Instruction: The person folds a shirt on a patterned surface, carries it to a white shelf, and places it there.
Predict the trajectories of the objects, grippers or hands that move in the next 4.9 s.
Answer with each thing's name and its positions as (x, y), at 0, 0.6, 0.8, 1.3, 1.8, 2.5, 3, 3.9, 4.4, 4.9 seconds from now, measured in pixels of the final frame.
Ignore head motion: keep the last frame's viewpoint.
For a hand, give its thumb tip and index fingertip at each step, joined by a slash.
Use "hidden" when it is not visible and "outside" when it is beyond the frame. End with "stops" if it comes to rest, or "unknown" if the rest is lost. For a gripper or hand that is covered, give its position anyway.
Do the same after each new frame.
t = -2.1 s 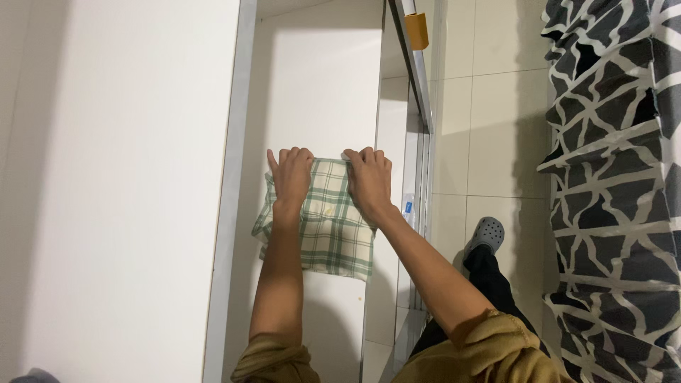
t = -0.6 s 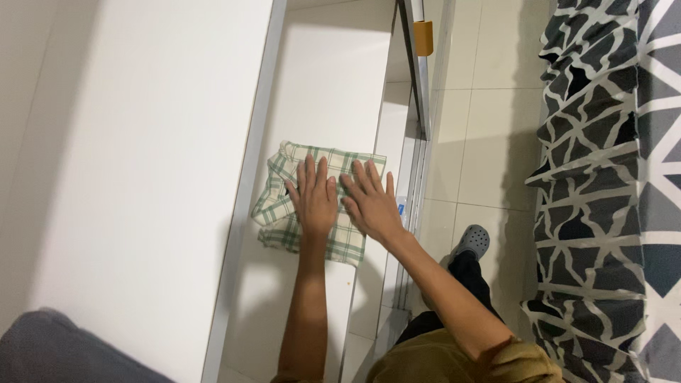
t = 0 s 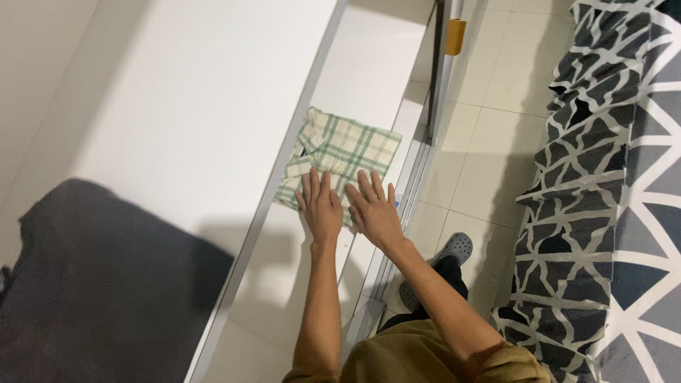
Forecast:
green and cream plaid shirt: (338, 165) (338, 151) (338, 154) (345, 153) (349, 153) (338, 144) stops
left hand: (333, 193)/(327, 172) (310, 191)/(300, 191) (314, 186)/(316, 190) (318, 184)/(315, 183) (314, 184)/(313, 186) (333, 186)/(312, 172) (334, 182)/(315, 168) (353, 183)/(343, 164) (407, 214)/(401, 189) (553, 299)/(547, 257)
right hand: (352, 208)/(349, 187) (368, 194)/(376, 183) (358, 197)/(364, 188) (361, 199)/(366, 188) (362, 202)/(371, 186) (349, 211)/(343, 186) (349, 205)/(345, 182) (364, 194)/(357, 172) (427, 200)/(429, 176) (590, 313)/(603, 283)

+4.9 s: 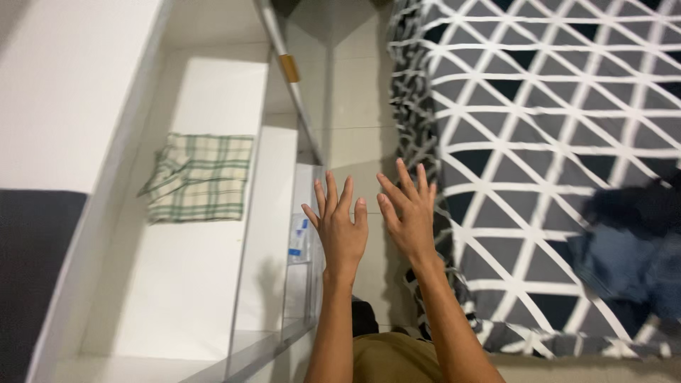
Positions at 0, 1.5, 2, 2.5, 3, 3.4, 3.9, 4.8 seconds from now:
left hand: (361, 201)/(350, 181) outside outside outside outside outside outside outside
right hand: (379, 197)/(379, 178) outside outside outside outside outside outside outside

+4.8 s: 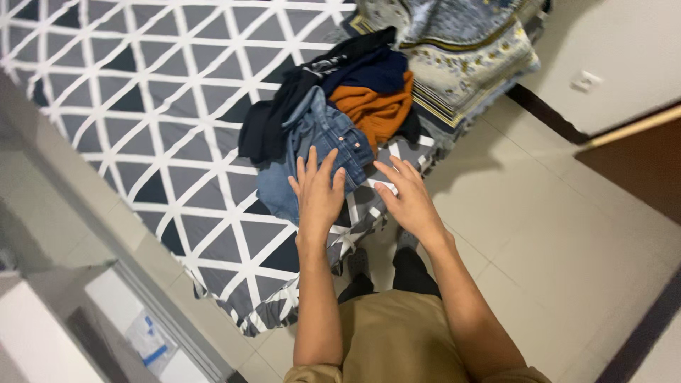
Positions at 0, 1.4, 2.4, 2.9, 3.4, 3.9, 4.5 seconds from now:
black T-shirt with white print: (289, 94) (289, 94) (289, 94) (289, 94) (297, 107) (291, 102) (278, 112)
left hand: (341, 171)/(332, 150) (307, 123)/(293, 109) (291, 151)/(280, 142) (280, 146)/(265, 133) (284, 145)/(280, 139) (279, 147)/(269, 133) (291, 126)/(295, 120)
right hand: (377, 185)/(377, 161) (351, 106)/(344, 87) (303, 138)/(295, 124) (303, 138)/(295, 128) (302, 136)/(295, 128) (304, 135)/(297, 127) (305, 119)/(296, 98)

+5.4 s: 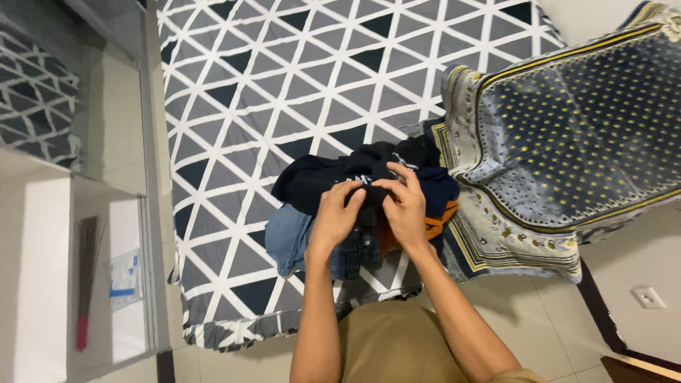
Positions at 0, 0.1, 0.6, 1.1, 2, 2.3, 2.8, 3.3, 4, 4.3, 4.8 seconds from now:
black T-shirt with white print: (349, 176) (353, 174) (366, 195) (374, 211) (368, 232) (349, 253) (322, 290) (331, 330) outside outside outside
left hand: (359, 191)/(358, 181) (373, 190)/(372, 179) (396, 202)/(392, 199) (370, 200)/(373, 203) (355, 233)/(348, 241) (332, 269)/(317, 270) (252, 311)/(257, 304) (240, 354)/(247, 348) (401, 380)/(381, 339) outside outside
right hand: (388, 196)/(377, 182) (392, 194)/(384, 181) (393, 207)/(392, 186) (408, 200)/(407, 189) (378, 258)/(371, 247) (400, 262)/(404, 243) (388, 282)/(418, 255) (400, 301)/(412, 284) outside outside outside

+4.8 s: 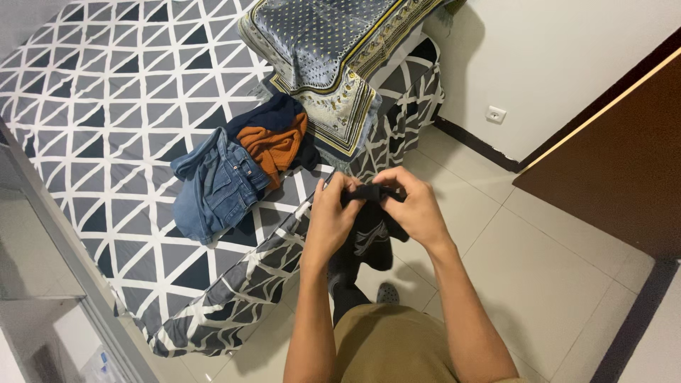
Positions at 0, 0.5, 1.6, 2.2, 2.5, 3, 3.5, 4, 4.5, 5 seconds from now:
black T-shirt with white print: (370, 223) (348, 230) (285, 331) (285, 341) (271, 339) (289, 348) (323, 312) (358, 274) (372, 262) (371, 260)
left hand: (360, 200)/(350, 190) (318, 208)/(307, 205) (247, 307)/(239, 314) (254, 333)/(241, 328) (233, 320)/(235, 313) (262, 316)/(262, 312) (298, 292)/(291, 279) (327, 244)/(310, 236) (332, 238)/(321, 229) (345, 238)/(340, 232)
right hand: (376, 196)/(376, 181) (371, 210)/(371, 201) (279, 291)/(274, 276) (294, 287)/(292, 275) (282, 307)/(281, 293) (277, 317)/(273, 301) (306, 286)/(296, 271) (348, 236)/(328, 228) (375, 234)/(354, 212) (362, 213)/(347, 200)

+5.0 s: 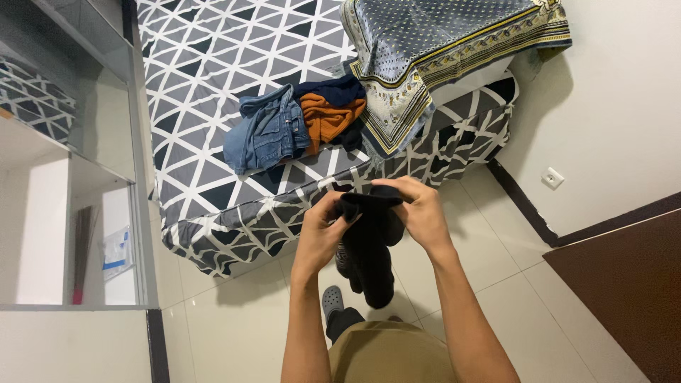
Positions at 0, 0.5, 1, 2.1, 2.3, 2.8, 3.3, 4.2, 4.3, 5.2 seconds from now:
black T-shirt with white print: (369, 239) (341, 215) (306, 188) (320, 146) (328, 140) (331, 122) (342, 109) (391, 118) (394, 121) (390, 112)
left hand: (358, 212)/(357, 205) (330, 184)/(328, 170) (309, 181)/(297, 143) (302, 157)/(301, 138) (297, 151)/(298, 133) (294, 147)/(296, 122) (319, 132)/(318, 103) (363, 126)/(376, 127) (370, 130)/(383, 135) (381, 126)/(370, 118)
right hand: (382, 199)/(375, 182) (347, 209)/(337, 157) (311, 169)/(310, 143) (348, 129)/(390, 106) (351, 135)/(398, 114) (304, 146)/(294, 114) (343, 131)/(332, 93) (409, 102)/(390, 89) (412, 100)/(394, 89) (440, 97)/(422, 77)

